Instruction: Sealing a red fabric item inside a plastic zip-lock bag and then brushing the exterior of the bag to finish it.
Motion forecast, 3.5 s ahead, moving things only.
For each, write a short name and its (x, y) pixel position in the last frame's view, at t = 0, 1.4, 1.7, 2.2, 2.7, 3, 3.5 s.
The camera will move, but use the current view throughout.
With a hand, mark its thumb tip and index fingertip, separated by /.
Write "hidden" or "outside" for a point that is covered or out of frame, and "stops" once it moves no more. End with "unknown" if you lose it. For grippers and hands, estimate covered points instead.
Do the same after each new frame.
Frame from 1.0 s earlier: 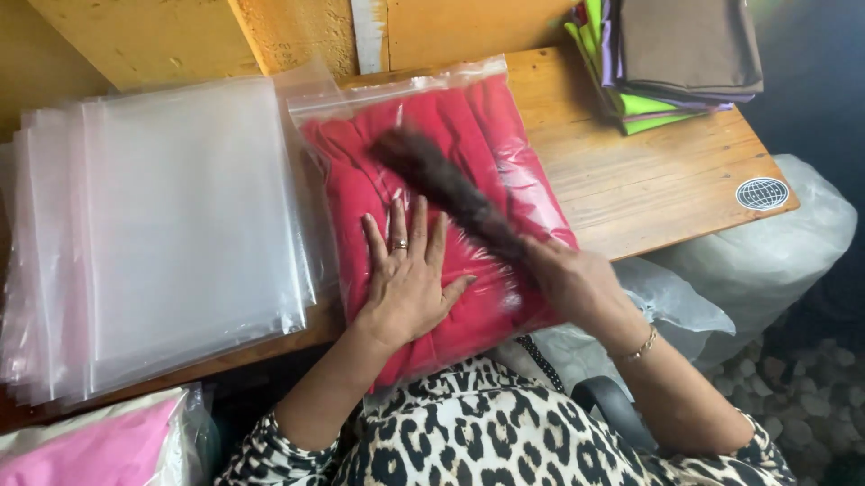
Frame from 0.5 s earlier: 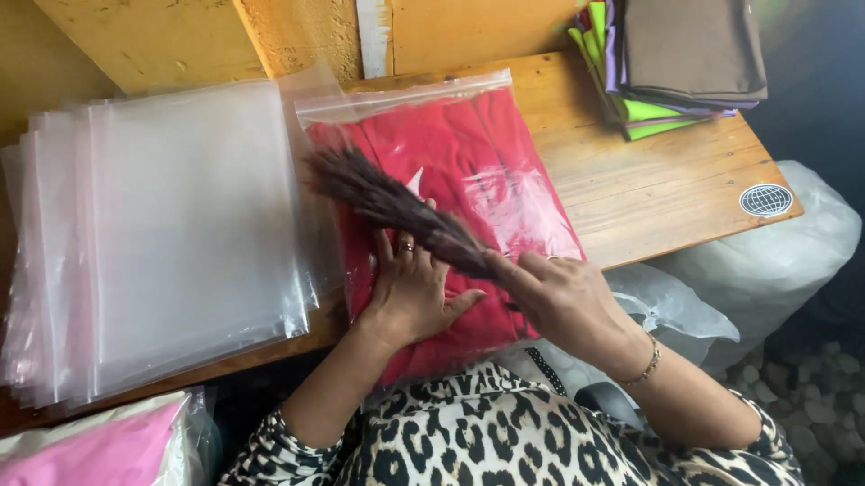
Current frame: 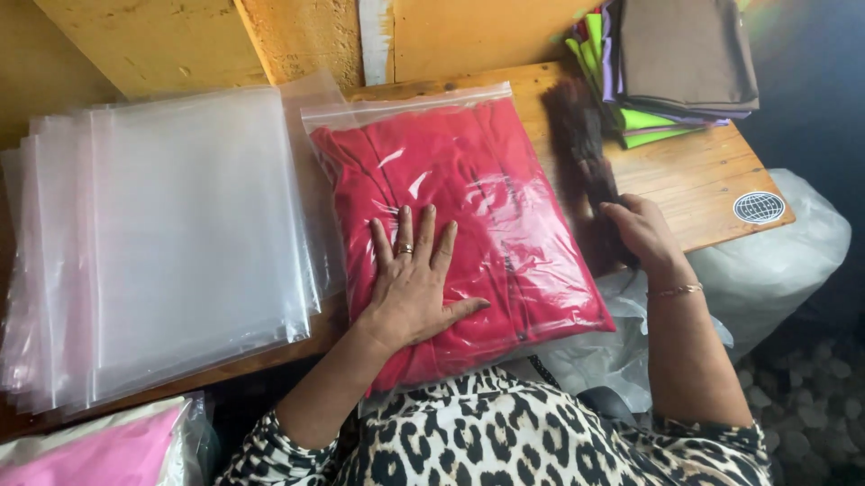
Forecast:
dark feather duster brush: (589, 169) (455, 179) (466, 189) (438, 187) (444, 147) (444, 160) (430, 198)
zip-lock bag with red fabric: (450, 232) (450, 189) stops
left hand: (488, 309)/(452, 224) (437, 290)/(390, 188) (464, 287)/(423, 202) (452, 300)/(400, 201) (448, 294)/(394, 201) stops
right hand: (601, 208)/(605, 212) (521, 279)/(511, 236) (534, 276)/(523, 239) (500, 269)/(490, 236) (487, 229)/(478, 205) (502, 235)/(499, 217) (507, 278)/(496, 242)

